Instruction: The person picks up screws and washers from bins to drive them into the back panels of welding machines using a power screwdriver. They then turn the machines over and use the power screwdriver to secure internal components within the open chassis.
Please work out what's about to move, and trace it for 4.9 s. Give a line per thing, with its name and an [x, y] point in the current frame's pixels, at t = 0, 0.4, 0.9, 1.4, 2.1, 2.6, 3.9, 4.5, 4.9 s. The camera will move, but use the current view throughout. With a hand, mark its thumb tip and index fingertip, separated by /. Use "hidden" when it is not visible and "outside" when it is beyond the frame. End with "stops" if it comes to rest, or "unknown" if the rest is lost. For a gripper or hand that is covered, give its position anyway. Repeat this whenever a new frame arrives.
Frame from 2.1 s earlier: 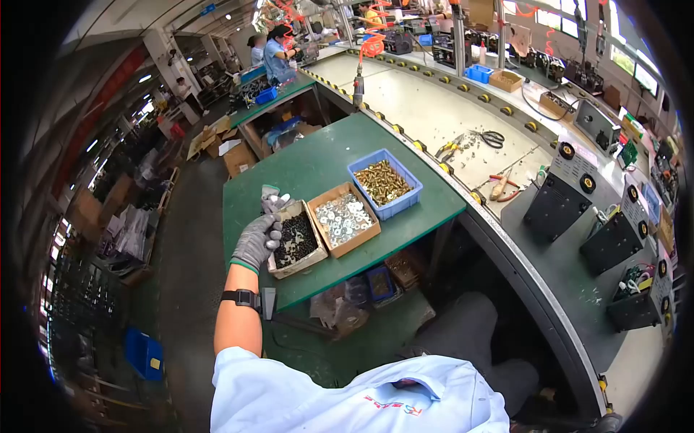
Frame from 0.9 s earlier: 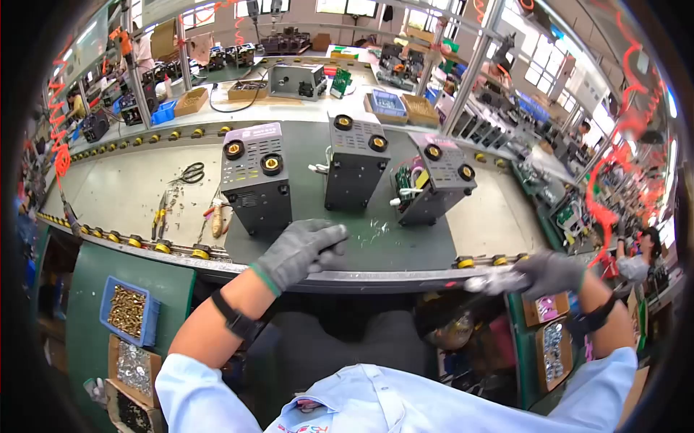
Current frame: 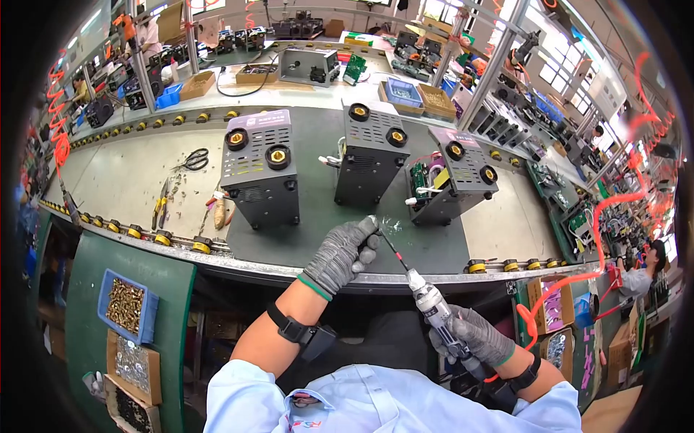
silver pneumatic screwdriver: [437, 312] [461, 315] [482, 305] [481, 298] [483, 293] [483, 292] [481, 296] [483, 301] [483, 301]
left hand: [371, 217]/[377, 233] [412, 219]/[409, 235] [450, 197]/[441, 213] [455, 183]/[444, 189] [457, 184]/[448, 188] [456, 185]/[444, 186] [459, 184]/[456, 183] [451, 168]/[447, 180] [448, 173]/[442, 173]
right hand: [458, 323]/[434, 325] [483, 315]/[447, 332] [501, 317]/[465, 317] [494, 308]/[467, 315] [496, 299]/[468, 311] [497, 298]/[464, 306] [504, 280]/[466, 293] [507, 278]/[470, 292] [509, 276]/[470, 291]

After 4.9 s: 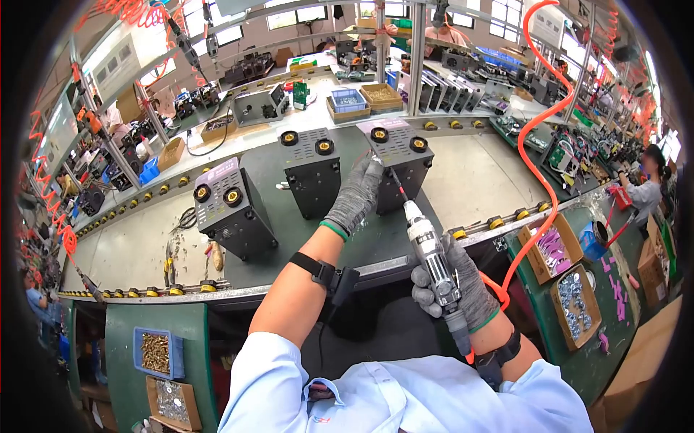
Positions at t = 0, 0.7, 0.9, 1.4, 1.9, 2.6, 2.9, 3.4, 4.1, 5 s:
silver pneumatic screwdriver: [434, 263] [438, 284] [451, 284] [448, 286] [444, 277] [443, 271] [460, 265] [471, 243] [478, 235] [476, 237]
left hand: [377, 160]/[379, 162] [368, 217]/[372, 221] [377, 218]/[384, 223] [391, 201]/[394, 213] [387, 191]/[395, 198] [393, 189]/[402, 197] [407, 176]/[415, 195] [427, 129]/[411, 131] [426, 135]/[413, 135] [425, 134]/[409, 134]
right hand: [455, 232]/[416, 257] [450, 279]/[422, 292] [465, 281]/[437, 292] [459, 287]/[437, 296] [457, 280]/[435, 292] [450, 278]/[437, 286] [477, 266]/[442, 274] [486, 235]/[455, 247] [493, 219]/[461, 240] [495, 210]/[455, 233]

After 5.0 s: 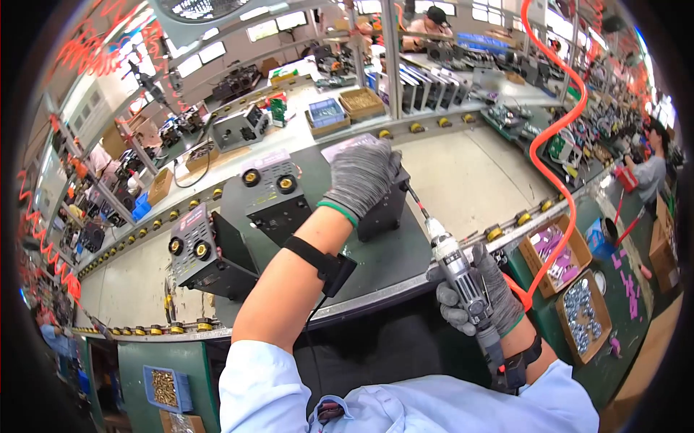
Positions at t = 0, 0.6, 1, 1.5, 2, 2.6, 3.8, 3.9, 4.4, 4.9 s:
silver pneumatic screwdriver: [460, 277] [408, 326] [365, 339] [357, 338] [351, 336] [352, 337] [317, 304] stops
left hand: [396, 154]/[379, 156] [307, 258]/[310, 256] [286, 258]/[295, 259] [279, 263]/[290, 268] [274, 252]/[288, 267] [273, 257]/[283, 274] [251, 214]/[252, 223] stops
right hand: [483, 242]/[434, 275] [413, 329]/[398, 324] [371, 339]/[358, 339] [359, 339]/[352, 339] [360, 339]/[351, 340] [364, 321]/[341, 346] [325, 304]/[313, 315] [320, 303]/[311, 314] [323, 291]/[308, 312] [321, 286]/[299, 308]

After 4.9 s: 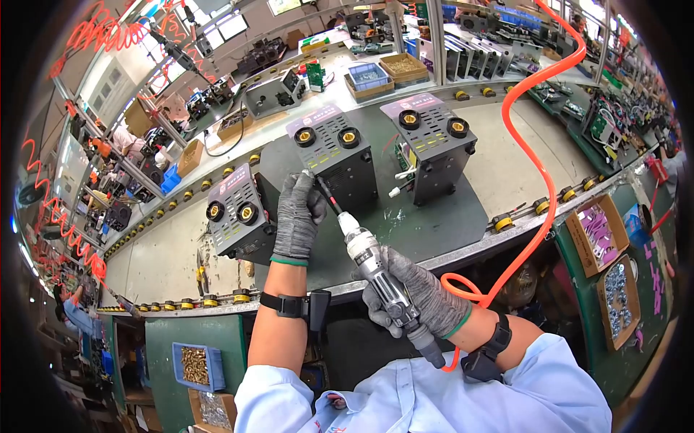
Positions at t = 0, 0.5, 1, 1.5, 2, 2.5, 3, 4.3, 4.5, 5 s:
silver pneumatic screwdriver: [380, 273] [375, 279] [382, 276] [378, 279] [385, 280] [426, 301] [431, 300] [418, 257] [421, 254] [402, 260]
left hand: [309, 172]/[307, 183] [307, 171]/[311, 182] [319, 230]/[325, 231] [345, 241]/[350, 243] [344, 243]/[352, 246] [341, 211]/[352, 223] [356, 213]/[358, 224] [349, 125]/[338, 130] stops
right hand: [391, 250]/[362, 275] [391, 244]/[349, 278] [395, 241]/[354, 276] [392, 239]/[350, 276] [405, 248]/[361, 286] [439, 288]/[422, 310] [443, 289]/[423, 307] [440, 231]/[395, 258] [447, 223]/[388, 253] [419, 233]/[380, 256]

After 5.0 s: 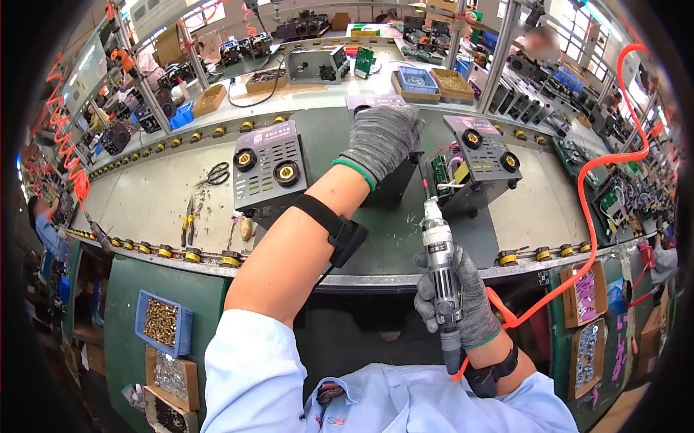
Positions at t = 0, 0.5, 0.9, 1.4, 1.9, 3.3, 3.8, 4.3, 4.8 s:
silver pneumatic screwdriver: [442, 268] [442, 266] [445, 267] [452, 265] [444, 270] [421, 319] [417, 324] [418, 326] [423, 328]
left hand: [420, 124]/[403, 122] [419, 123]/[402, 122] [420, 123]/[404, 122] [405, 202]/[392, 201] [361, 221]/[366, 218] [344, 208]/[354, 219] [347, 218]/[341, 239] [350, 221]/[343, 238] [353, 241]/[337, 256]
right hand: [468, 248]/[419, 259] [468, 243]/[417, 257] [473, 240]/[418, 254] [478, 240]/[427, 257] [475, 241]/[420, 255] [441, 315]/[411, 319] [437, 326]/[405, 324] [444, 325]/[406, 326] [433, 331]/[409, 328]

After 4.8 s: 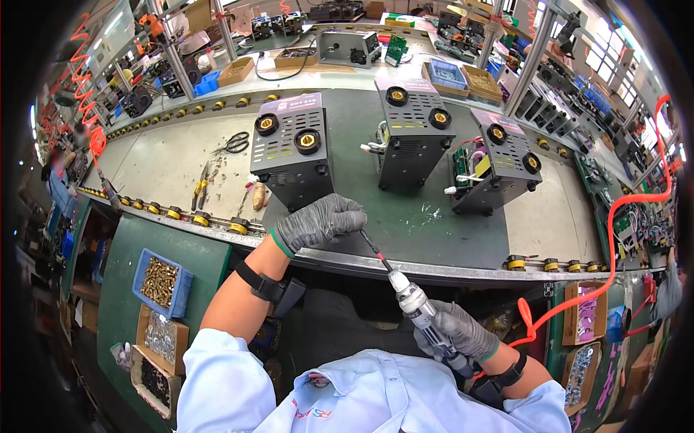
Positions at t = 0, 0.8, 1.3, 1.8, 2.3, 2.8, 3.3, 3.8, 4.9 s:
silver pneumatic screwdriver: [425, 318] [394, 306] [390, 313] [340, 307] [325, 310] [318, 308] [302, 321] [304, 322] [357, 323]
gray welding machine chassis: [293, 152] [293, 152] [298, 152] [299, 157] [291, 161] [289, 162] [289, 165] [294, 167] [294, 167]
left hand: [366, 219]/[348, 233] [251, 191]/[261, 212] [259, 159]/[267, 171] [267, 161]/[270, 177] [260, 170]/[264, 186] [257, 171]/[263, 188] [257, 171]/[266, 186] [269, 188]/[272, 179] [143, 370]/[131, 356]
right hand: [435, 322]/[410, 317] [419, 316]/[386, 307] [422, 315]/[370, 314] [372, 292]/[322, 308] [352, 292]/[306, 308] [343, 292]/[302, 307] [315, 302]/[284, 310] [331, 286]/[276, 310] [378, 292]/[332, 317]

